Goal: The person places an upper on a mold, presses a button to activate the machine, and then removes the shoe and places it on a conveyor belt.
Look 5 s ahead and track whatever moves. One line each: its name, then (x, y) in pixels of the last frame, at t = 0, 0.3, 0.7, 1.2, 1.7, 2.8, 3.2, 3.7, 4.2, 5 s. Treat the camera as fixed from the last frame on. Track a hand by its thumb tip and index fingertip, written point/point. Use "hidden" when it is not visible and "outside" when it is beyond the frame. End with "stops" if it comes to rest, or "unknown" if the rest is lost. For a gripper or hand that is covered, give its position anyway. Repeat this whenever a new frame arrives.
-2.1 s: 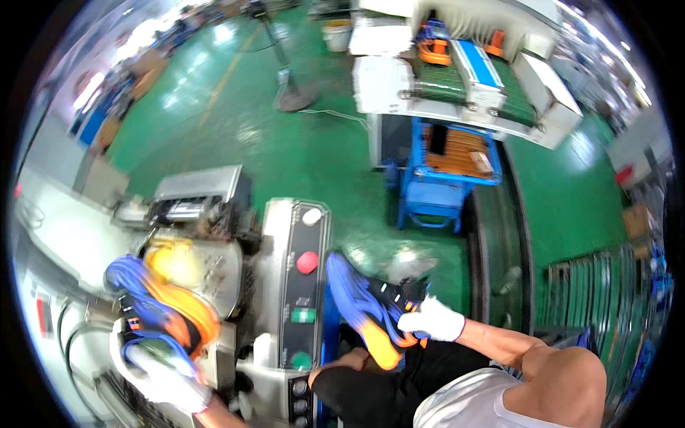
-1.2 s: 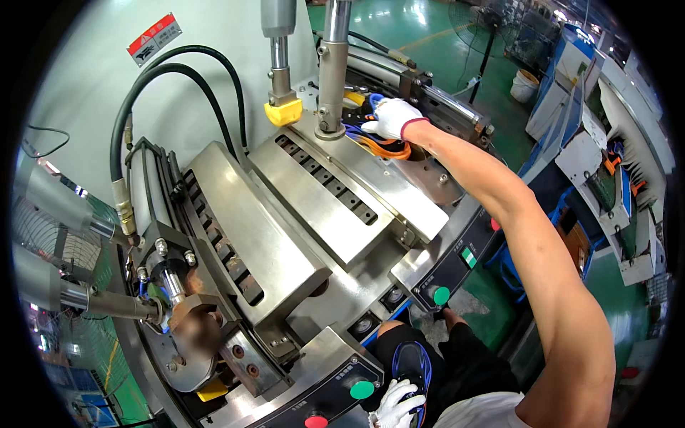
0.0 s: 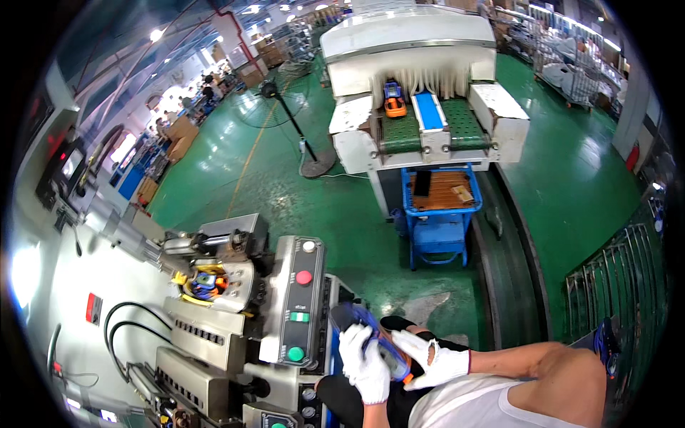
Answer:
black, blue and orange sneaker: (372, 340) (483, 175) (463, 114) hidden hidden hidden hidden hidden hidden (448, 94)
black, blue and orange sneaker: hidden hidden hidden hidden hidden outside (200, 426) outside outside outside
black, blue and orange sneaker: hidden hidden hidden outside outside (338, 412) (342, 400) (261, 421) (207, 415) outside
left hand: (374, 343)/(371, 332) (482, 290)/(487, 259) (420, 363)/(411, 352) outside outside outside (195, 422)/(182, 421) outside outside outside
right hand: (400, 382)/(392, 333) (460, 238)/(476, 205) (464, 122)/(479, 123) (428, 256)/(428, 243) (350, 390)/(326, 387) (370, 410)/(343, 399) (372, 406)/(347, 390) (283, 427)/(273, 418) (200, 418)/(199, 409) outside/(287, 425)

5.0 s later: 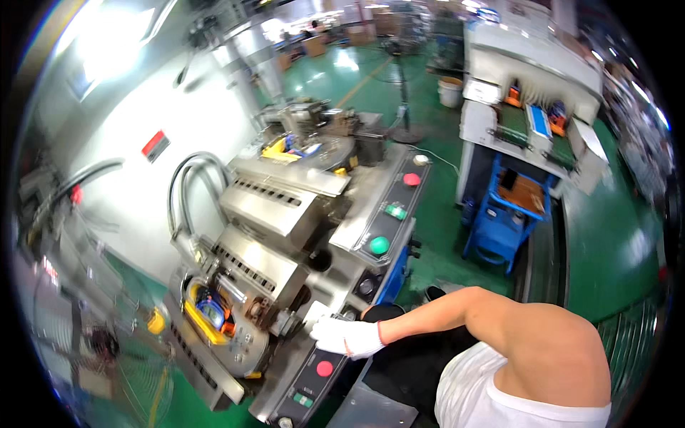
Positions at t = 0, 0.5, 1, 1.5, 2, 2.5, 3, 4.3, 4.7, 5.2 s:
black, blue and orange sneaker: (300, 146) (300, 146) (300, 146) (300, 146) (300, 146) (300, 146) (300, 146) (304, 179) (377, 187) (399, 327)
black, blue and orange sneaker: (406, 403) (463, 321) (523, 129) (522, 115) hidden hidden hidden (519, 106) stops
black, blue and orange sneaker: outside outside outside outside outside outside outside (451, 262) (411, 191) (305, 177)
left hand: outside (408, 326)/(405, 326) (509, 278)/(508, 250) (394, 388)/(388, 386) unknown
right hand: (348, 360)/(317, 341) (434, 375)/(412, 331) (512, 140)/(526, 135) (500, 137)/(513, 133) (415, 307)/(398, 285) (400, 318)/(375, 308) (420, 413)/(388, 409) (467, 267)/(458, 259) (426, 203)/(430, 193) (307, 180)/(308, 173)

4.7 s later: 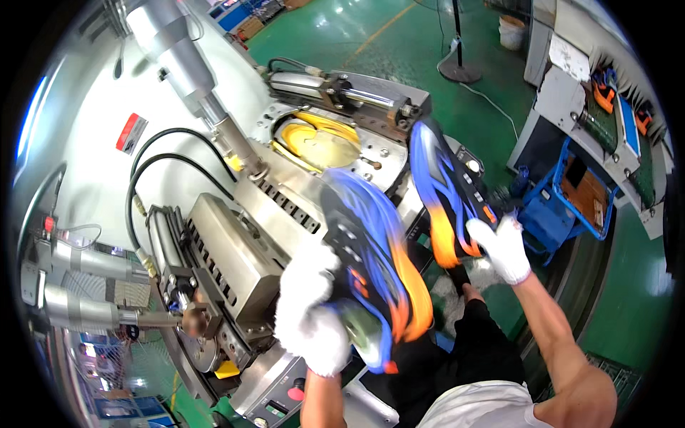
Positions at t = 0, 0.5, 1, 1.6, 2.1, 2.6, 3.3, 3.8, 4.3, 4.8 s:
black, blue and orange sneaker: (375, 273) (396, 372) (402, 383) (519, 350) (649, 171) hidden hidden hidden hidden hidden
black, blue and orange sneaker: hidden hidden hidden hidden hidden hidden hidden (189, 347) (207, 317) (205, 308)
black, blue and orange sneaker: (452, 195) (309, 144) (302, 125) stops
black, blue and orange sneaker: hidden hidden hidden hidden hidden hidden outside outside (398, 390) (404, 366)
left hand: (328, 287)/(331, 275) (407, 397)/(413, 382) (408, 388)/(411, 373) (484, 335)/(494, 313) (548, 347)/(563, 332) (357, 424)/(352, 420) outside outside (225, 332)/(206, 321) (197, 303)/(179, 296)
right hand: (469, 224)/(478, 200) (312, 147)/(316, 135) (338, 281)/(326, 232) (479, 388)/(508, 332) (640, 172)/(644, 171) (614, 192)/(624, 181) (421, 366)/(401, 348) outside/(353, 423) (434, 400)/(408, 379) (432, 388)/(412, 352)

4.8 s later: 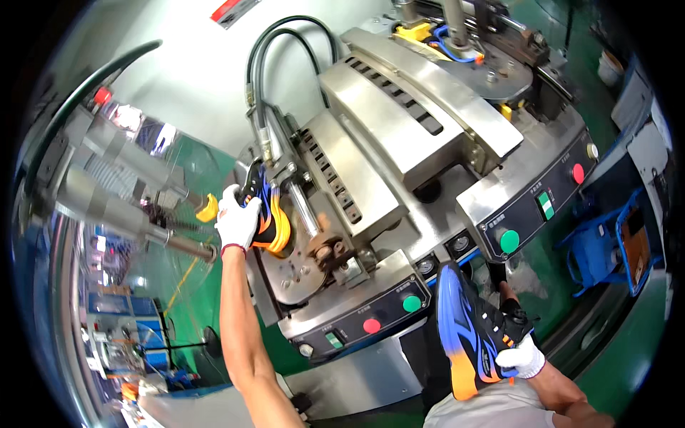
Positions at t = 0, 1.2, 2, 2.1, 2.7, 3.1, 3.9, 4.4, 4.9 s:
black, blue and orange sneaker: (265, 209) (328, 400) (395, 383) (460, 369) hidden hidden hidden hidden hidden
black, blue and orange sneaker: (479, 330) (294, 194) (276, 220) stops
left hand: (257, 201)/(236, 188) (358, 398)/(340, 397) (381, 371)/(378, 369) (443, 346)/(441, 345) unknown
right hand: (496, 361)/(484, 319) (282, 190)/(291, 178) (432, 390)/(415, 344) (459, 391)/(464, 340) (663, 256)/(664, 255) unknown

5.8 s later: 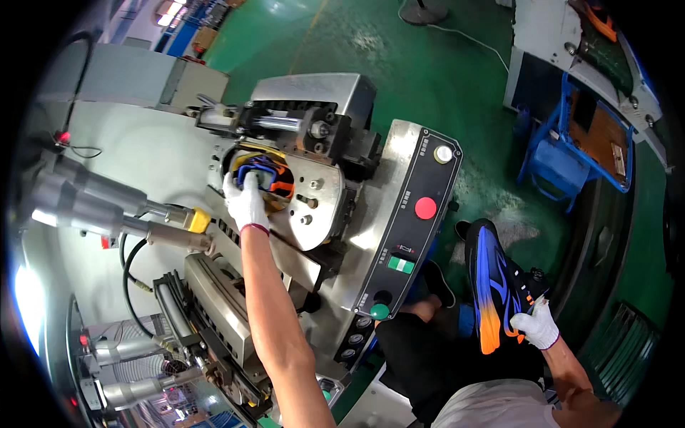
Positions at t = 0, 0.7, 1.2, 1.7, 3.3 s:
black, blue and orange sneaker: (262, 177) (315, 325) (398, 377) (404, 374) hidden
black, blue and orange sneaker: (501, 287) (419, 238) (257, 176) (226, 225) hidden
left hand: (250, 171)/(232, 172) (277, 358)/(273, 356) (399, 397)/(402, 385) (399, 384)/(398, 377) (393, 407)/(391, 403)
right hand: (512, 323)/(507, 288) (445, 275)/(452, 226) (261, 177)/(269, 156) (337, 336)/(306, 308) (630, 136)/(640, 124)

